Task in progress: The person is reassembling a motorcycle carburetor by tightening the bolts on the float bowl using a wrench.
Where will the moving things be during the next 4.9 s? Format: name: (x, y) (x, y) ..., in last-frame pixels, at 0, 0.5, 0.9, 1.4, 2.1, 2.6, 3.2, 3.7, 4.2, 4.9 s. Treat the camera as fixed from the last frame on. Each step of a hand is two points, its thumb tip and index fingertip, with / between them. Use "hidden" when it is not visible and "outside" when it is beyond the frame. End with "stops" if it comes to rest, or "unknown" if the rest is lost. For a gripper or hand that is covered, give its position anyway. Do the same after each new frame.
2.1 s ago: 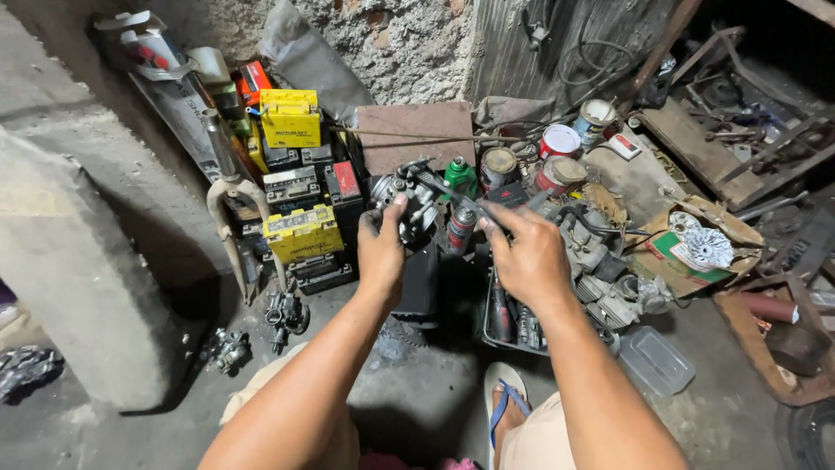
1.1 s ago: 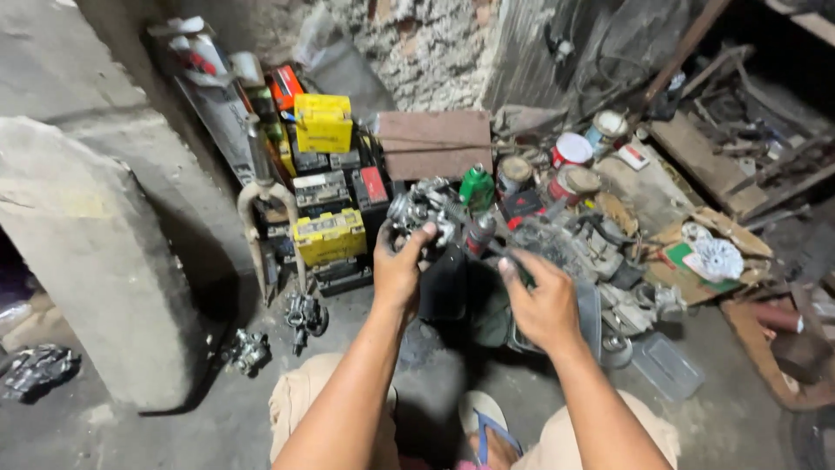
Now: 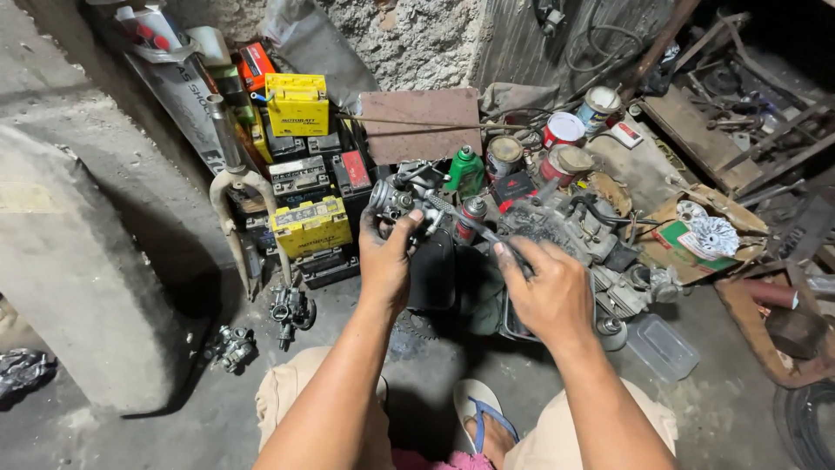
silver motorcycle carburetor: (403, 205) (409, 206) (415, 205) (412, 210) (418, 210) (427, 213) (418, 209) (418, 212) (412, 210) (425, 213)
left hand: (422, 206)/(392, 198) (428, 208)/(395, 200) (405, 209)/(412, 212) (417, 213)/(394, 206) (431, 223)/(394, 198) (446, 230)/(403, 201) (438, 221)/(393, 197) (440, 227)/(391, 200) (432, 223)/(387, 203) (447, 232)/(396, 205)
right hand: (504, 253)/(506, 245) (506, 250)/(510, 243) (503, 236)/(505, 235) (499, 237)/(498, 238) (489, 245)/(486, 247) (488, 245)/(480, 247) (484, 246)/(480, 248) (484, 251)/(480, 253) stops

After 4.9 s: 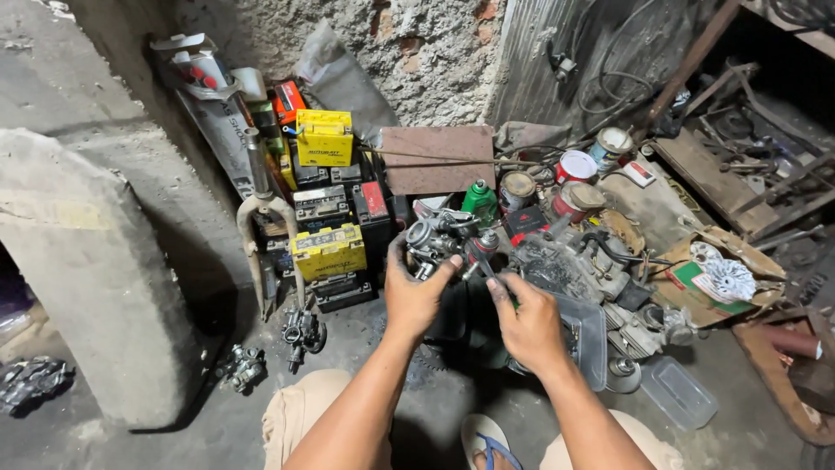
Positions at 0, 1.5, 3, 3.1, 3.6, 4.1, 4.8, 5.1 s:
silver motorcycle carburetor: (440, 242) (430, 239) (462, 255) (452, 248) (456, 242) (448, 250) (431, 252) (424, 247)
small dark wire brush: (484, 265) (493, 270) (506, 263) (506, 264) (508, 272) (495, 266) (489, 261) (488, 262)
left hand: (460, 261)/(413, 233) (450, 262)/(400, 229) (453, 295)/(451, 234) (448, 286)/(444, 228) (436, 272)/(466, 250) (436, 279)/(463, 256) (451, 284)/(405, 223) (444, 277)/(395, 221)
right hand: (494, 283)/(489, 284) (502, 281)/(500, 281) (520, 284)/(521, 281) (520, 287)/(523, 284) (525, 298)/(528, 295) (507, 292)/(513, 288) (509, 283)/(508, 278) (508, 286)/(509, 280)

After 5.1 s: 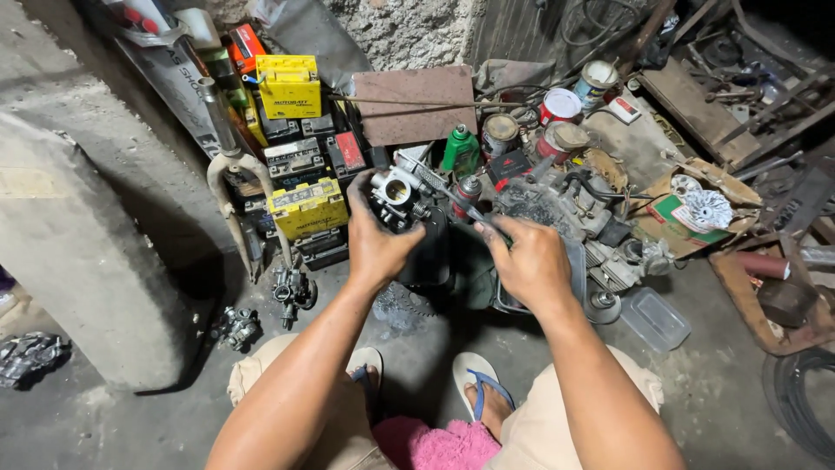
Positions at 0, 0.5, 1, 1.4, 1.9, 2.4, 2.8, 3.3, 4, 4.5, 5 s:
silver motorcycle carburetor: (399, 195) (399, 195) (406, 195) (408, 197) (408, 197) (416, 198) (392, 191) (389, 192) (391, 206) (393, 213) (413, 211)
small dark wire brush: (466, 206) (467, 206) (466, 204) (466, 203) (465, 201) (466, 198) (472, 207) (490, 194) (470, 198) (466, 203) (488, 234)
left hand: (421, 224)/(367, 169) (422, 227)/(369, 171) (426, 233)/(380, 171) (429, 232)/(378, 170) (421, 232)/(382, 168) (423, 236)/(390, 173) (413, 226)/(362, 169) (409, 213)/(368, 180) (357, 180)/(367, 201) (362, 189)/(382, 191) (414, 241)/(405, 168)
right hand: (486, 228)/(488, 223) (488, 230)/(489, 225) (485, 224)/(485, 219) (485, 225)/(485, 220) (482, 222)/(483, 215) (482, 218)/(484, 212) (493, 228)/(493, 224) (502, 217)/(501, 219) (494, 213)/(489, 210) (495, 218)/(500, 213) (509, 246)/(518, 254)

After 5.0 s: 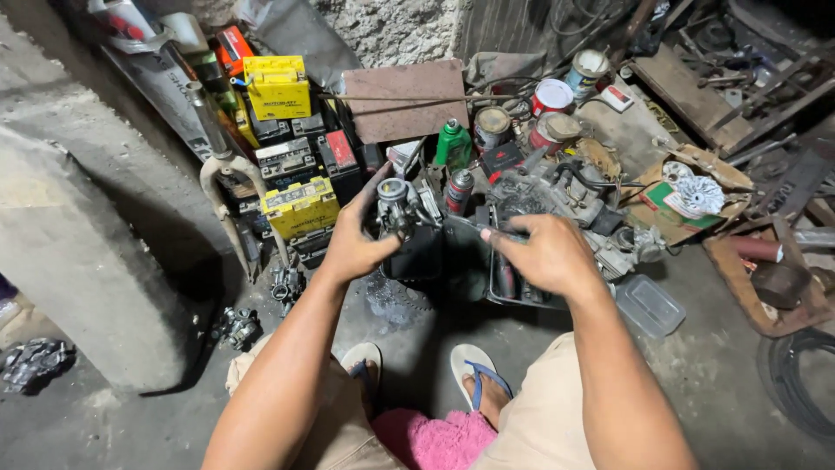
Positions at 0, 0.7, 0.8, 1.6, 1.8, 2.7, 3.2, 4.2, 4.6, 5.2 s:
silver motorcycle carburetor: (401, 206) (387, 203) (387, 205) (377, 200) (371, 194) (377, 198) (393, 202) (400, 209) (390, 201) (379, 199)
small dark wire brush: (476, 226) (465, 193) (459, 197) (467, 223) (460, 244) (467, 214) (462, 185) (456, 181) (465, 186) (454, 191)
left hand: (403, 236)/(391, 164) (354, 180)/(372, 191) (356, 188)/(380, 187) (343, 185)/(375, 184) (342, 182)/(375, 185) (354, 180)/(364, 193) (352, 170)/(383, 192) (369, 170)/(374, 206) (352, 163)/(378, 193) (341, 157)/(372, 179)
right hand: (497, 237)/(507, 245) (490, 205)/(492, 199) (488, 209)/(489, 201) (483, 236)/(487, 222) (471, 257)/(474, 252) (485, 227)/(487, 210) (474, 190)/(488, 201) (473, 198)/(491, 190) (478, 200)/(496, 197) (473, 204)/(489, 201)

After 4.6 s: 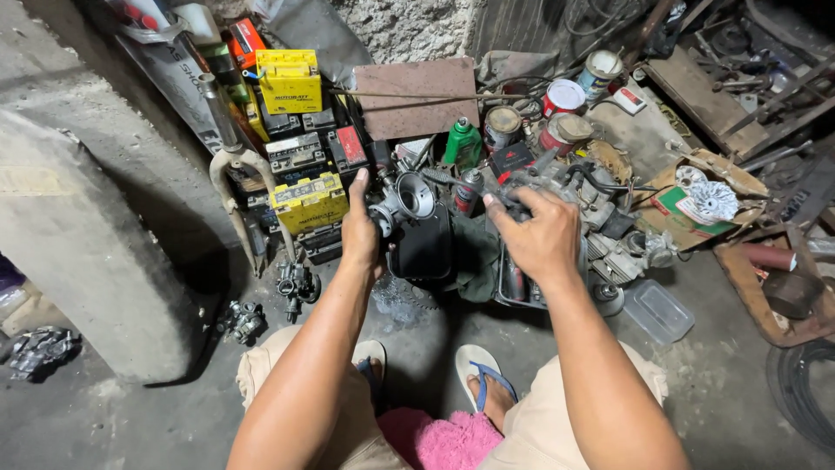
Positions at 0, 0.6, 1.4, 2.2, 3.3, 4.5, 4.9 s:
silver motorcycle carburetor: (401, 202) (390, 200) (393, 200) (397, 201) (405, 203) (385, 195) (393, 199)
small dark wire brush: (478, 189) (466, 194) (453, 209) (470, 190) (451, 192) (455, 209) (457, 208)
left hand: (365, 163)/(388, 194) (354, 157)/(382, 180) (356, 163)/(384, 187) (362, 160)/(391, 189) (371, 174)/(396, 206) (345, 162)/(379, 188) (358, 156)/(391, 186)
right hand: (490, 204)/(508, 202) (485, 208)/(501, 206) (470, 217)/(485, 216) (486, 207)/(503, 201) (469, 205)/(485, 202) (475, 220)/(492, 216) (476, 218)/(493, 213)

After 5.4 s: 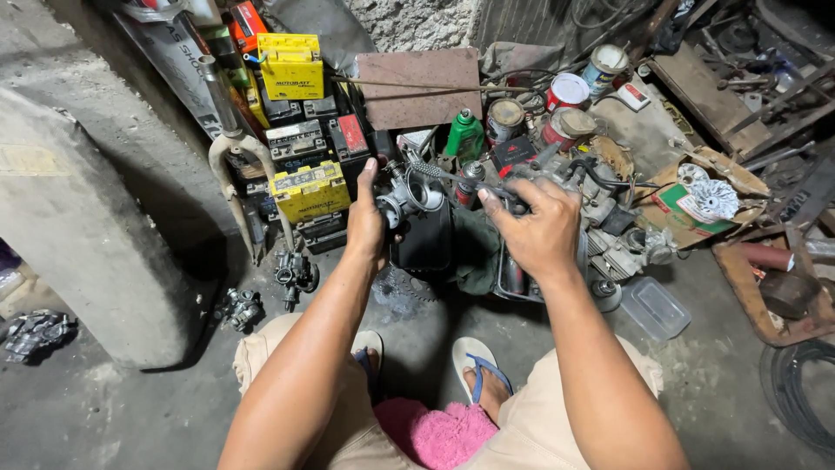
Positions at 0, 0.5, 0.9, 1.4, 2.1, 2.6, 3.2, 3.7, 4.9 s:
silver motorcycle carburetor: (408, 192) (409, 193) (390, 185) (408, 193) (409, 191) (393, 184) (411, 193) (397, 187) (407, 194)
small dark wire brush: (466, 183) (474, 181) (477, 194) (463, 193) (475, 181) (469, 199) (463, 186) (480, 193) (460, 190)
left hand: (380, 160)/(402, 190) (374, 154)/(399, 186) (352, 140)/(384, 168) (373, 149)/(399, 181) (378, 161)/(400, 188) (357, 142)/(387, 174) (384, 164)/(404, 193) (361, 142)/(389, 167) (367, 155)/(392, 179)
right hand: (485, 194)/(505, 191) (489, 195)/(507, 192) (499, 205)/(511, 205) (481, 203)/(493, 197) (493, 196)/(508, 191) (492, 217)/(504, 213) (482, 199)/(496, 195) (497, 200)/(513, 200) (479, 202)/(492, 200)

